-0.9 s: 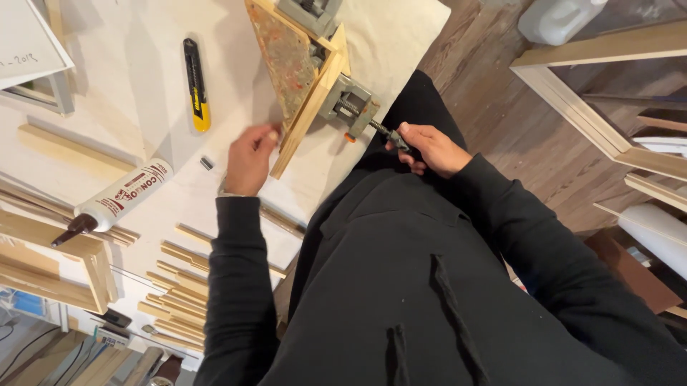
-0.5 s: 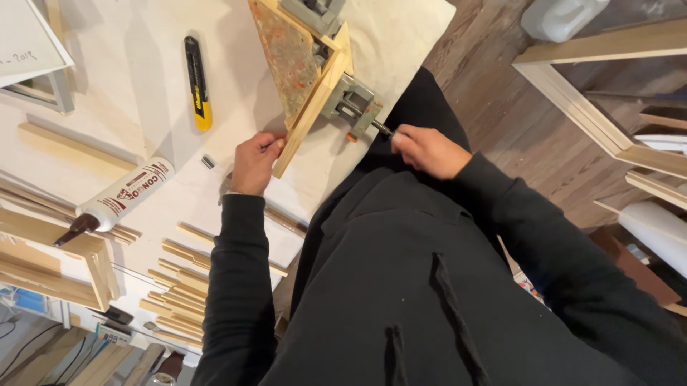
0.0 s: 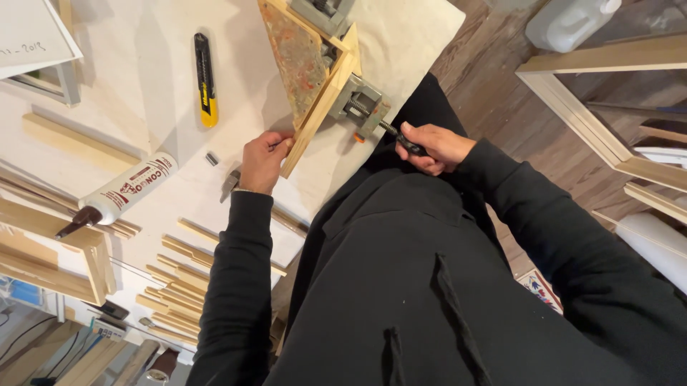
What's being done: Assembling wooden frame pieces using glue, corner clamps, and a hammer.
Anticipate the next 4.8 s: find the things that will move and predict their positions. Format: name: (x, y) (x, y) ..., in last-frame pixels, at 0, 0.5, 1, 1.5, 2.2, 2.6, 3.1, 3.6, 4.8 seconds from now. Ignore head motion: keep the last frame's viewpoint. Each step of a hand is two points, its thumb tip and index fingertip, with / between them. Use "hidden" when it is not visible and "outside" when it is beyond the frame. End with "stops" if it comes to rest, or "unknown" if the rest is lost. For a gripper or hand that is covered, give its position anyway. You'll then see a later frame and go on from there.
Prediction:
black clamp screw handle: (409, 144) (398, 131) (400, 130) (408, 153) (408, 153) (408, 153) (408, 153) (408, 153) hidden
wooden-handled hammer: (278, 216) (278, 216) (278, 216) (278, 216) (278, 216) (278, 216) (278, 216) (278, 216) (397, 119)
small metal strip of nails: (213, 159) (213, 159) (213, 159) (254, 169) (343, 192) (356, 199) hidden hidden hidden
left hand: (289, 140)/(292, 135) (291, 136)/(294, 132) (247, 136)/(246, 131) (214, 140)/(208, 138) (371, 159)/(362, 150) (382, 165)/(374, 161) (320, 184)/(314, 187) (284, 224)/(280, 229) (409, 175)/(398, 179)
right hand: (406, 123)/(407, 157) (385, 142)/(396, 136) (390, 138)/(404, 139) (396, 121)/(403, 109) (381, 144)/(381, 144) (393, 149)/(390, 149) (348, 173)/(349, 173) (312, 210)/(320, 191) (411, 162)/(415, 159)

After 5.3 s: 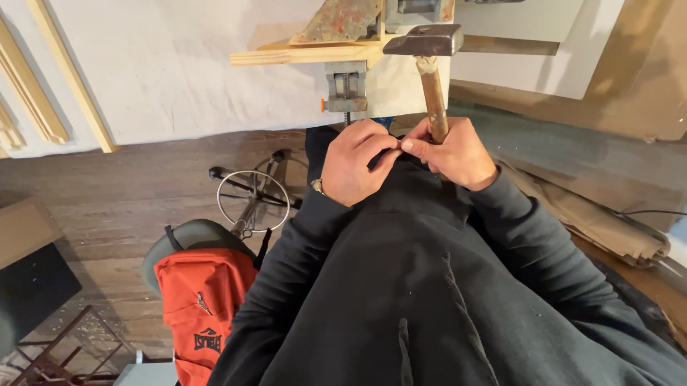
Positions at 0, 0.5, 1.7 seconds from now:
wooden-handled hammer: (434, 99) (456, 94) (467, 91)
left hand: (395, 152)/(392, 144) (384, 98)/(381, 98) (369, 39)/(371, 38)
right hand: (404, 144)/(408, 147) (432, 130)/(431, 130) (456, 124)/(473, 117)

